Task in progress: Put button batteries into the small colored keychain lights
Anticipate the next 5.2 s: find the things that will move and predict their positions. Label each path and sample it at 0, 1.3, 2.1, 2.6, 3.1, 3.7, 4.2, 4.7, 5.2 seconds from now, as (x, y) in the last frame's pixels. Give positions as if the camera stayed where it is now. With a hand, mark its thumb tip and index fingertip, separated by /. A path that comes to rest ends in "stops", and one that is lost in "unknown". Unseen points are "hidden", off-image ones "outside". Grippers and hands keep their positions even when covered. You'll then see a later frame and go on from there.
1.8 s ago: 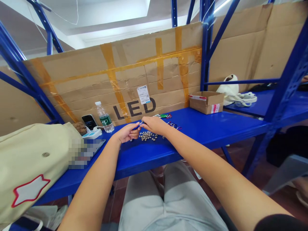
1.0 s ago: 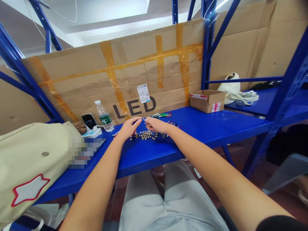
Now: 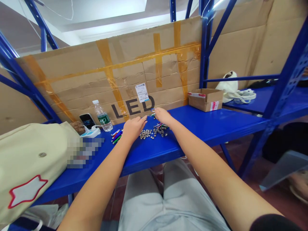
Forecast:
blue keychain light: (144, 119) (140, 122) (137, 128) (124, 126) hidden hidden hidden hidden hidden
black keychain light: hidden hidden hidden hidden hidden (151, 116) (142, 114) (141, 126) (142, 122)
left hand: (146, 121)/(146, 117) (142, 119)/(139, 128) (143, 128)/(143, 129) (128, 126)/(127, 126) (126, 125)/(126, 125) (131, 124)/(131, 124) (138, 121)/(137, 114) (137, 123)/(140, 125) (141, 120)/(141, 117)

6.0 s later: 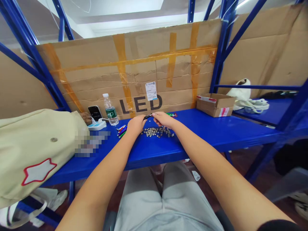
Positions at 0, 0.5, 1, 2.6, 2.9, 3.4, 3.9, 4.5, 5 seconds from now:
black keychain light: (147, 117) (147, 117) (147, 118) (145, 119) (148, 121) (151, 118) (149, 118) (147, 123) (146, 127)
left hand: (146, 120)/(146, 118) (148, 120)/(148, 118) (147, 117)/(148, 120) (148, 119)/(150, 118) (151, 122)/(153, 120) (152, 116)/(153, 122) (153, 118)/(151, 123) (152, 124)/(152, 123) (143, 127)/(149, 127)
right hand: (152, 114)/(152, 119) (151, 117)/(153, 120) (152, 117)/(153, 121) (163, 120)/(165, 121) (157, 115)/(159, 124) (154, 111)/(154, 120) (152, 111)/(152, 120) (152, 115)/(153, 121) (153, 117)/(155, 122)

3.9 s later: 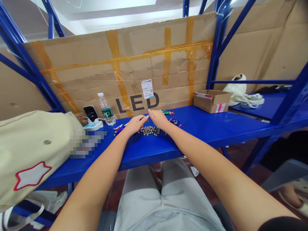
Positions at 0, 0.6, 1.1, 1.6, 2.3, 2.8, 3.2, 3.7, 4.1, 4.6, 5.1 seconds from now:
black keychain light: (145, 117) (143, 122) (142, 125) (130, 120) hidden hidden hidden hidden hidden hidden hidden
white keychain light: hidden hidden hidden hidden hidden (160, 110) (152, 109) (138, 107) (142, 115) (144, 117) (149, 119)
left hand: (149, 116)/(147, 122) (148, 122)/(149, 122) (140, 126)/(146, 125) (131, 122)/(132, 119) (138, 114)/(137, 115) (159, 112)/(160, 111) unknown
right hand: (148, 110)/(148, 118) (148, 114)/(149, 120) (149, 115)/(151, 121) (152, 120)/(156, 122) (153, 124)/(155, 122) (177, 99)/(173, 102) (178, 101)/(173, 103) (147, 112)/(144, 114) (144, 111)/(146, 117) (146, 119)/(148, 120) (153, 109)/(151, 113)

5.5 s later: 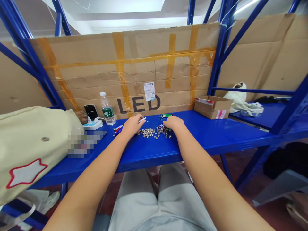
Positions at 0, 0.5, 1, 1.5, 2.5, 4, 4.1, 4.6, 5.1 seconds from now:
white keychain light: (142, 120) (147, 121) (142, 122) (143, 128) hidden hidden hidden hidden hidden
left hand: (145, 120)/(144, 120) (149, 122)/(150, 120) (146, 118)/(145, 125) (145, 130)/(148, 128) (134, 117)/(134, 117) (145, 123)/(144, 121) (147, 123)/(146, 120) (147, 125)/(150, 119) (148, 125)/(151, 116)
right hand: (165, 121)/(168, 122) (150, 115)/(149, 125) (145, 117)/(147, 121) (151, 126)/(154, 127) (168, 109)/(168, 113) (148, 116)/(149, 121) (149, 117)/(149, 121) (153, 119)/(148, 118) (151, 117)/(148, 115)

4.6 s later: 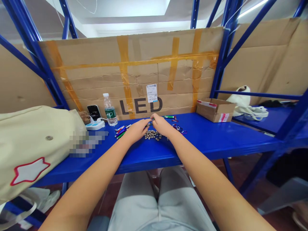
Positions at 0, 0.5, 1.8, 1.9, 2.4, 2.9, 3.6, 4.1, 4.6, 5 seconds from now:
green keychain light: (148, 123) (147, 126) (142, 122) (143, 122) (145, 123) (140, 126) (146, 126) (148, 124) (146, 127) (146, 124)
left hand: (148, 127)/(152, 121) (150, 126)/(152, 118) (147, 122)/(149, 118) (147, 122)/(149, 118) (148, 123)/(150, 119) (143, 126)/(144, 124) (150, 127)/(152, 125) (150, 125)/(153, 123) (150, 122)/(149, 128) (150, 123)/(149, 127)
right hand: (155, 121)/(150, 119) (153, 119)/(150, 116) (149, 120)/(151, 125) (150, 121)/(152, 123) (152, 120)/(153, 122) (166, 119)/(168, 121) (152, 119)/(152, 126) (152, 119)/(154, 127) (149, 121)/(151, 126) (150, 119)/(152, 125)

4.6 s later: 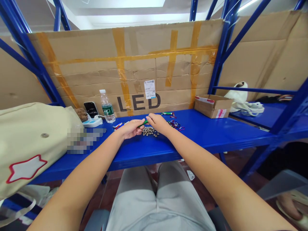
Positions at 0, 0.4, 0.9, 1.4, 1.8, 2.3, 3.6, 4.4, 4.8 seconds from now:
green keychain light: (143, 123) (143, 120) (143, 125) (141, 129) (143, 128) (130, 122) hidden hidden hidden
red keychain light: (173, 116) (173, 116) (173, 116) (173, 116) (173, 116) (173, 116) hidden (165, 106) (145, 117)
left hand: (148, 119)/(147, 125) (148, 120)/(147, 123) (147, 125)/(148, 128) (145, 131)/(146, 130) (141, 129)/(146, 129) (133, 123)/(133, 121) (132, 122)/(131, 123) (141, 119)/(142, 115) (143, 119)/(144, 120)
right hand: (147, 117)/(149, 122) (148, 116)/(150, 122) (147, 124)/(149, 126) (149, 126)/(151, 127) (151, 125)/(153, 124) (154, 124)/(158, 126) (171, 118)/(174, 117) (168, 109)/(168, 109) (147, 118)/(146, 117)

